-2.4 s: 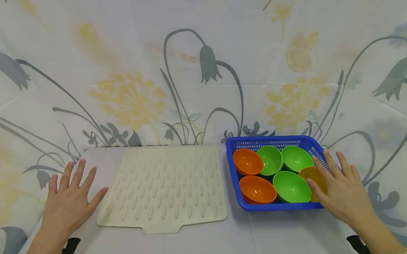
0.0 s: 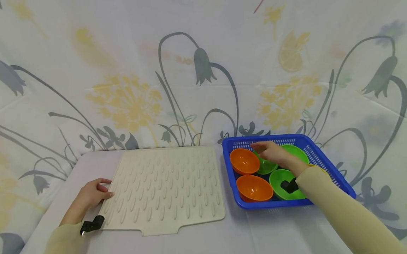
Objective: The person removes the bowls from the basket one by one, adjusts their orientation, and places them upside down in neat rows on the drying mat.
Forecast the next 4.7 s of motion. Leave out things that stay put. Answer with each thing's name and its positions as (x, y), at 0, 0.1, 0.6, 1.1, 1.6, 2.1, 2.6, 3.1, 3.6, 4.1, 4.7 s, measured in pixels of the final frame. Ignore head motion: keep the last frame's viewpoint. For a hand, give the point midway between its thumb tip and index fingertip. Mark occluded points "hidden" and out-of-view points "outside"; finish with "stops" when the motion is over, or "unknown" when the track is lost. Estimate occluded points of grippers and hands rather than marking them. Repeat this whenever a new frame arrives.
orange plastic bowl: (244, 162) (244, 162) (245, 162) (245, 161) (245, 161) (249, 155) (249, 156) (240, 161) (223, 176) (207, 183) (200, 185)
left hand: (115, 187) (115, 187) (115, 187) (115, 186) (115, 186) (115, 187) (116, 185) (124, 181) (149, 175) (176, 181) (187, 186)
right hand: (256, 151) (257, 152) (254, 154) (255, 155) (256, 154) (259, 148) (259, 148) (251, 152) (235, 164) (220, 171) (214, 175)

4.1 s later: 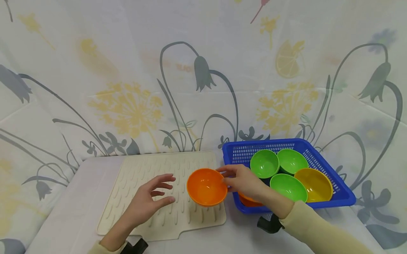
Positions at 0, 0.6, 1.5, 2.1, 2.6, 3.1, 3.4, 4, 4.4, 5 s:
orange plastic bowl: (207, 187) (201, 189) (201, 187) (200, 190) (199, 190) (196, 188) (198, 189) (199, 189) (197, 190) (188, 189)
left hand: (177, 185) (188, 190) (189, 187) (189, 187) (190, 190) (189, 193) (191, 194) (189, 189) (189, 189) (186, 188)
right hand: (220, 175) (214, 179) (215, 179) (215, 181) (213, 183) (211, 180) (211, 182) (212, 183) (209, 185) (199, 187)

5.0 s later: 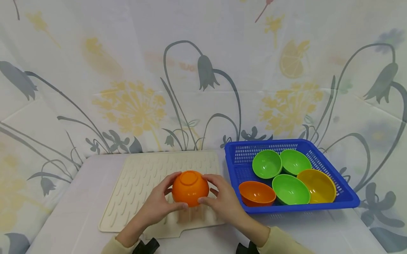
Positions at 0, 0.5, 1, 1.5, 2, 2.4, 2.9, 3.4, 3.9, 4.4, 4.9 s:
orange plastic bowl: (190, 188) (178, 180) (163, 172) (151, 165) (143, 163) (141, 162) stops
left hand: (188, 187) (176, 179) (161, 171) (148, 164) (141, 162) (137, 164) stops
right hand: (201, 186) (192, 179) (176, 174) (162, 172) (152, 171) (151, 173) (153, 173) (155, 161) (176, 140) (226, 136) (270, 140)

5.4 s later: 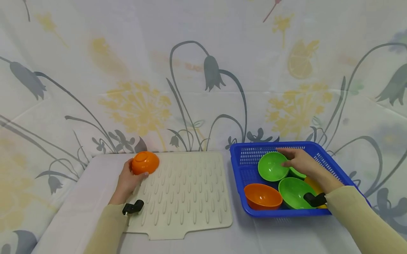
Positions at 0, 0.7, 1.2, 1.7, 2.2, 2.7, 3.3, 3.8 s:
green plastic bowl: (273, 167) (274, 166) (274, 164) (267, 161) (258, 167) (245, 171) (225, 180) (212, 185)
left hand: (142, 165) (142, 166) (142, 165) (141, 165) (140, 165) (151, 158) (186, 171) (201, 182)
right hand: (279, 157) (284, 158) (285, 155) (279, 152) (269, 157) (257, 161) (239, 169) (227, 174)

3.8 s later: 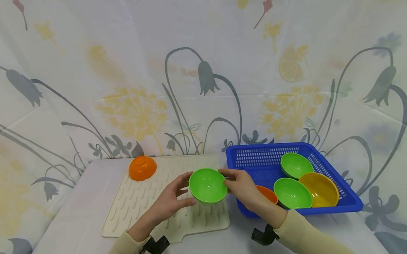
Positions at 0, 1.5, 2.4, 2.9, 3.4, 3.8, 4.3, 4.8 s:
green plastic bowl: (208, 186) (207, 188) (203, 186) (204, 188) (204, 185) (205, 187) (203, 190) (197, 186)
right hand: (223, 175) (221, 179) (217, 173) (217, 177) (217, 178) (217, 180) (212, 186) (207, 182)

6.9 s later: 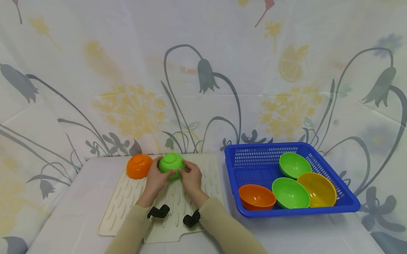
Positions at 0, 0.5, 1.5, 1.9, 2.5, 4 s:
right hand: (183, 164) (183, 164) (182, 160) (186, 142) (220, 144) (254, 181)

